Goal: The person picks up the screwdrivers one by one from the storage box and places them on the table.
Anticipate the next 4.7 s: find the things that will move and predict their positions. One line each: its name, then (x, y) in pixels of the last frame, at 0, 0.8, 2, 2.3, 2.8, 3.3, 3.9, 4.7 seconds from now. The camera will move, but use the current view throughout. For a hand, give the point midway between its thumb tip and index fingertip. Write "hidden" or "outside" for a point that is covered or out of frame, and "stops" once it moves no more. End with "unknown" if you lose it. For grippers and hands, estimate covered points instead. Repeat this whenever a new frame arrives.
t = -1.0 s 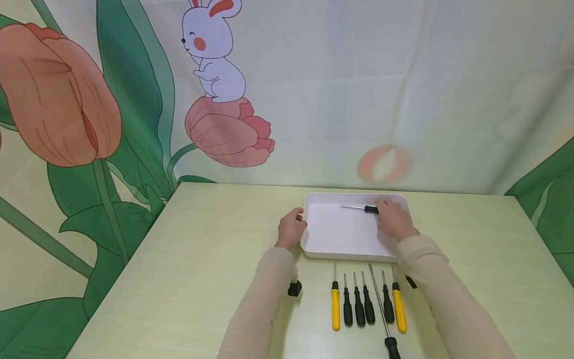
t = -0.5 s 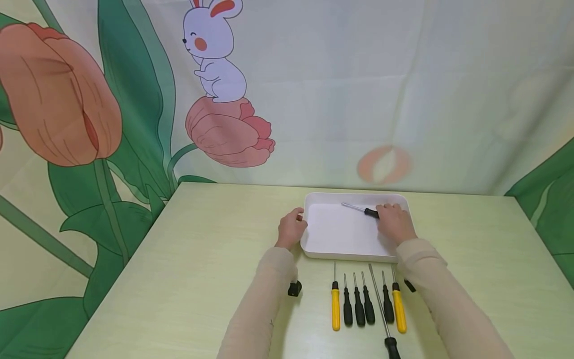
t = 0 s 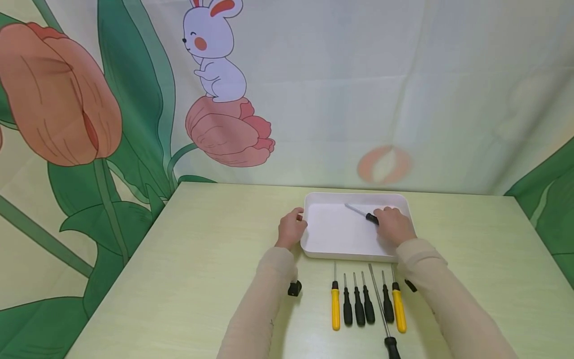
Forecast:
black-handled screwdriver: (370, 217) (374, 218) (379, 216) (379, 219) (382, 227) (388, 237) (397, 254) (404, 280)
right hand: (362, 217) (365, 220) (363, 220) (363, 224) (366, 231) (371, 240) (380, 255) (385, 277)

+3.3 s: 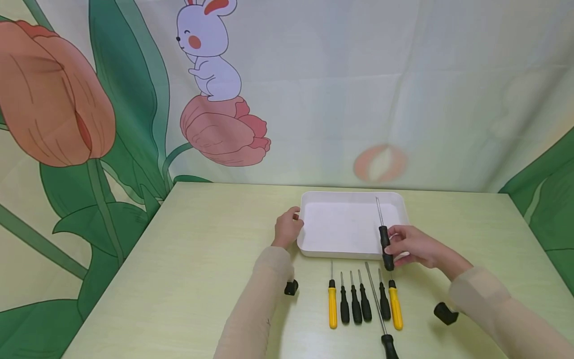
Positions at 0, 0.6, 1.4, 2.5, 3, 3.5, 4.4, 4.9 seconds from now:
black-handled screwdriver: (384, 234) (393, 251) (400, 277) (412, 299) (414, 305) stops
right hand: (367, 238) (376, 253) (381, 275) (391, 294) (393, 299) stops

